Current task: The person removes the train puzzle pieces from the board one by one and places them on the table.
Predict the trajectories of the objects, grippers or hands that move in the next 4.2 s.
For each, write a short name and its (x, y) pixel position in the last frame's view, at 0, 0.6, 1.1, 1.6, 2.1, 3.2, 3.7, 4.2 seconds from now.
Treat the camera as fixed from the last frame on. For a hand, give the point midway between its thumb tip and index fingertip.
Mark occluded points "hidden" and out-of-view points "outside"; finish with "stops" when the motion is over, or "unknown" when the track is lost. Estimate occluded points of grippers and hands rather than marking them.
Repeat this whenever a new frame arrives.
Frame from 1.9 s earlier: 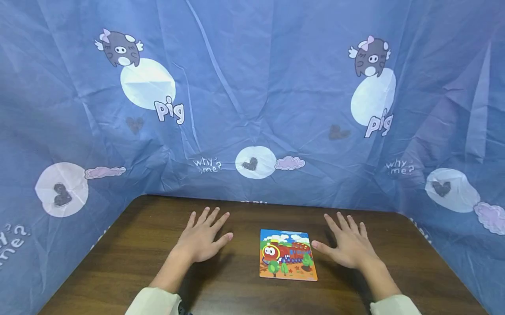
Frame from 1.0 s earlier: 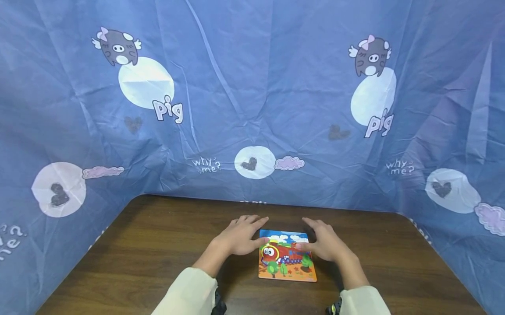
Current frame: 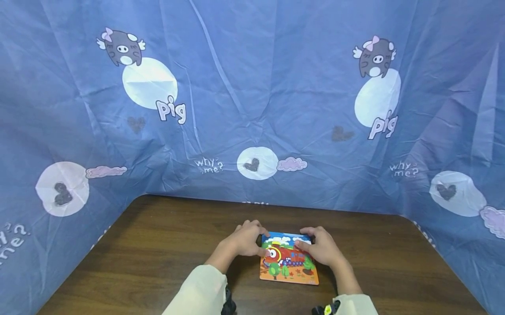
left hand: (266, 242) (266, 242) (267, 241) (267, 240) (267, 241) (267, 239) (267, 236) (262, 228)
right hand: (293, 233) (293, 233) (293, 234) (289, 236) (286, 239) stops

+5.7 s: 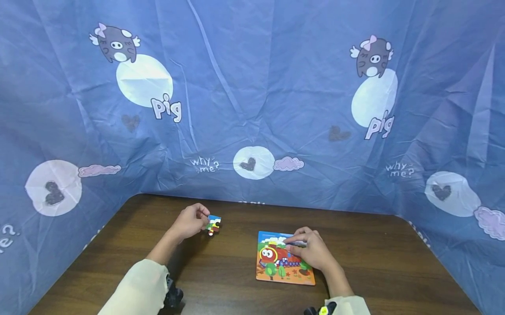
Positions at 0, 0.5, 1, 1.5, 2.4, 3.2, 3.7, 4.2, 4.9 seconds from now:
corner puzzle piece with sky and green hill: (214, 224) (205, 226) (202, 228) (203, 230) hidden (202, 230) stops
left hand: (207, 216) (199, 218) (197, 221) (199, 221) (229, 220) (265, 234) (273, 241) stops

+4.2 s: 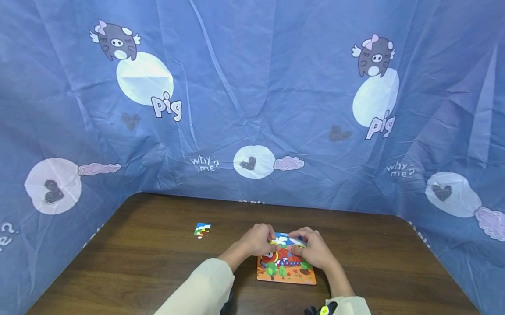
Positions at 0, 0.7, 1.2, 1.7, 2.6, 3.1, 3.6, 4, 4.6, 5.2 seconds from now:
edge puzzle piece with cloud and blue tab: (282, 240) (282, 240) (283, 239) (283, 239) (278, 233) (265, 228) (249, 226) (234, 225) (225, 229) (226, 232)
left hand: (273, 241) (273, 240) (271, 237) (271, 235) (266, 228) (253, 223) (237, 221) (223, 220) (214, 224) (215, 226)

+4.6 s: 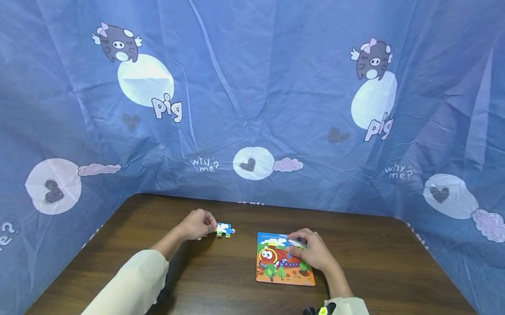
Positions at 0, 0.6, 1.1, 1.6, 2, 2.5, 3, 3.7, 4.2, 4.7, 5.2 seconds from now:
left hand: (214, 225) (214, 227) (224, 224) (257, 230) (280, 237) (284, 243) stops
right hand: (283, 238) (282, 240) (285, 241) (288, 241) (289, 241) (292, 242) stops

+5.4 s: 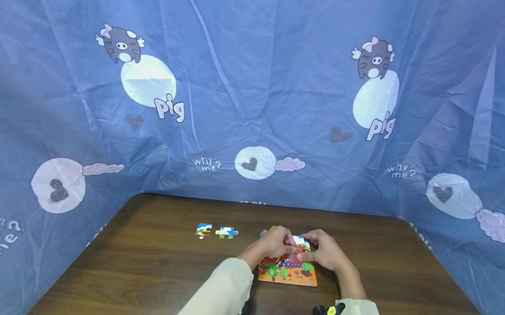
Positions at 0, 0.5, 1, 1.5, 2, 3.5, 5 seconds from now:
corner puzzle piece with cloud and red train roof: (298, 242) (296, 240) (281, 235) (262, 231) (247, 229) stops
left hand: (289, 244) (287, 240) (273, 236) (254, 231) (239, 228) (244, 234) (267, 251)

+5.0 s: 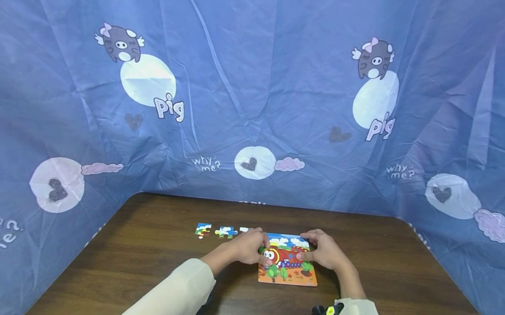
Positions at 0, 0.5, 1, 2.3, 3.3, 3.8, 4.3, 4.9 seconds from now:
puzzle piece with red train face: (270, 255) (270, 255) (270, 255) (258, 245) (208, 247) (194, 248) stops
left hand: (266, 251) (267, 250) (267, 251) (250, 237) (206, 236) (195, 235) stops
right hand: (294, 241) (291, 243) (283, 249) stops

